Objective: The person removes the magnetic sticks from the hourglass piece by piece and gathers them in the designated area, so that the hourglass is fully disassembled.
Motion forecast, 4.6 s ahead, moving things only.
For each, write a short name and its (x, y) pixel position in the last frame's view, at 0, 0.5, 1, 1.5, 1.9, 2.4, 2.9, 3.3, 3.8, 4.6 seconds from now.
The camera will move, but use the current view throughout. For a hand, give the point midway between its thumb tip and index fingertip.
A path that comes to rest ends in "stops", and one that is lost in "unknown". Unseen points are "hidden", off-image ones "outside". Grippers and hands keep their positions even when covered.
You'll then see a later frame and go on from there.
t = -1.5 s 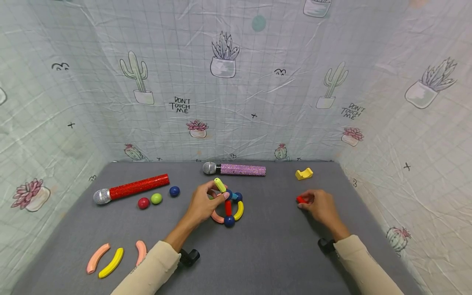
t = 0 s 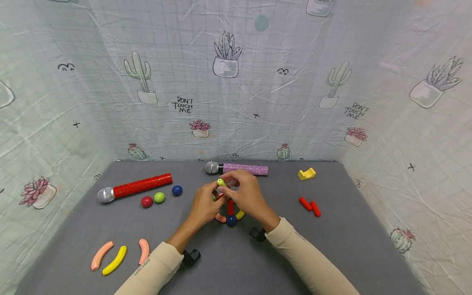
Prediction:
short lime magnetic stick: (222, 184) (227, 183) (266, 189) (294, 199) stops
dark blue magnetic ball: (230, 193) (230, 193) (230, 193) (230, 193) (229, 194) (232, 195) (233, 195) (232, 195) (224, 189) (188, 184)
left hand: (226, 192) (228, 192) (229, 192) (230, 193) (230, 196) (233, 198) (234, 196) (233, 196) (225, 190) (187, 185)
right hand: (218, 184) (225, 179) (263, 184) (289, 196) (291, 197) (255, 193) (231, 198) stops

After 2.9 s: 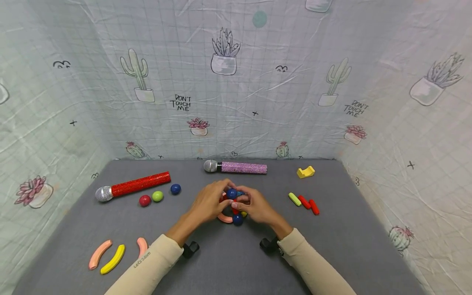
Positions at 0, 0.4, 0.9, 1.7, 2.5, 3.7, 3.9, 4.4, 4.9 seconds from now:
dark blue magnetic ball: (232, 193) (230, 194) (223, 188) (186, 183) hidden (185, 189) stops
short red magnetic stick: (235, 210) (235, 210) (234, 207) (235, 207) (235, 207) (247, 199) (260, 196) (288, 197) (290, 199)
left hand: (232, 195) (231, 195) (224, 188) (185, 183) (209, 195) (218, 204) stops
right hand: (230, 197) (230, 198) (229, 198) (228, 199) (229, 198) (245, 204) (259, 200) (287, 199) (277, 194)

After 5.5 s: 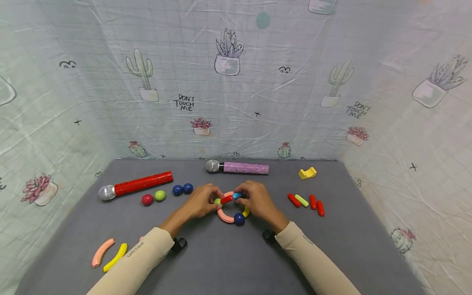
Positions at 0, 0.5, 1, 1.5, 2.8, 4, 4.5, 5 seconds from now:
short light blue magnetic stick: (237, 196) (245, 190) (277, 192) (289, 197) stops
short red magnetic stick: (226, 199) (226, 199) (226, 199) (226, 199) (227, 199) hidden (285, 199) (285, 199)
right hand: (233, 197) (242, 194) (275, 195) (288, 198) (227, 199) (273, 194) (226, 216) (222, 223)

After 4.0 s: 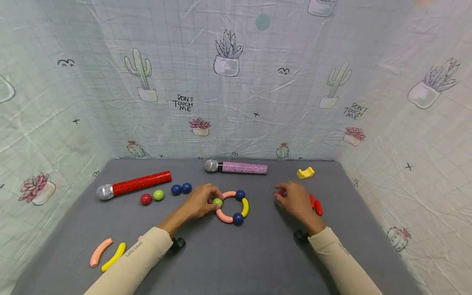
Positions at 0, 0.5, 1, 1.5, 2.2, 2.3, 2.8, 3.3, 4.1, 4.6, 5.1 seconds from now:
curved pink magnetic stick: (223, 217) (222, 216) (221, 219) (224, 223) (227, 224) (222, 224) (186, 230) (158, 240) (149, 242) stops
dark blue magnetic ball: (237, 219) (238, 219) (238, 220) (239, 220) (239, 221) (238, 221) (237, 221) (232, 220) (219, 217) (216, 216) (202, 184)
curved yellow magnetic stick: (246, 207) (246, 210) (246, 212) (247, 214) (248, 213) (248, 214) (248, 213) (247, 215) (233, 223) (231, 221) (228, 220)
dark blue magnetic ball: (240, 195) (240, 195) (240, 195) (240, 195) (245, 197) (246, 197) (249, 200) (247, 205) (246, 214) (245, 216) (243, 217)
curved pink magnetic stick: (229, 194) (229, 194) (229, 193) (230, 192) (234, 191) (236, 191) (239, 190) (240, 192) (244, 198) stops
lime green magnetic ball: (218, 202) (218, 202) (216, 198) (218, 195) (221, 192) (223, 191) (225, 190) (228, 190) (235, 193) (239, 193) (239, 194)
left hand: (220, 204) (220, 204) (219, 201) (222, 198) (230, 224) (226, 224) (190, 232) (163, 242) (215, 221) (221, 219) (205, 188)
right hand: (272, 193) (226, 215) (221, 222) (230, 223) (241, 220) (241, 220) (246, 208) (244, 212) (239, 219) stops

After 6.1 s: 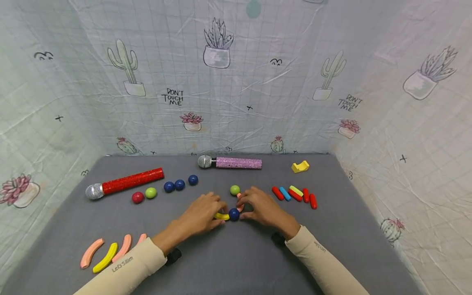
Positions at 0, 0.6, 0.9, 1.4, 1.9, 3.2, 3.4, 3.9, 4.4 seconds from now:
curved yellow magnetic stick: (221, 216) (218, 220) (204, 221) (169, 231) hidden (158, 240) stops
dark blue magnetic ball: (234, 215) (232, 216) (232, 216) (228, 216) (219, 218) (188, 190) stops
curved pink magnetic stick: (240, 203) (242, 211) (244, 208) (241, 211) (234, 218) (221, 224) (219, 226) (216, 225) (204, 234)
lime green magnetic ball: (235, 190) (244, 193) (242, 194) (247, 198) (244, 208) (236, 218) (234, 220) (230, 220) (223, 202)
left hand: (224, 217) (220, 221) (207, 223) (174, 233) (198, 221) (189, 194) (190, 193) (214, 228) (201, 240)
right hand: (236, 215) (235, 216) (238, 206) (240, 207) (237, 216) (229, 225) (228, 226) (225, 224) (218, 204)

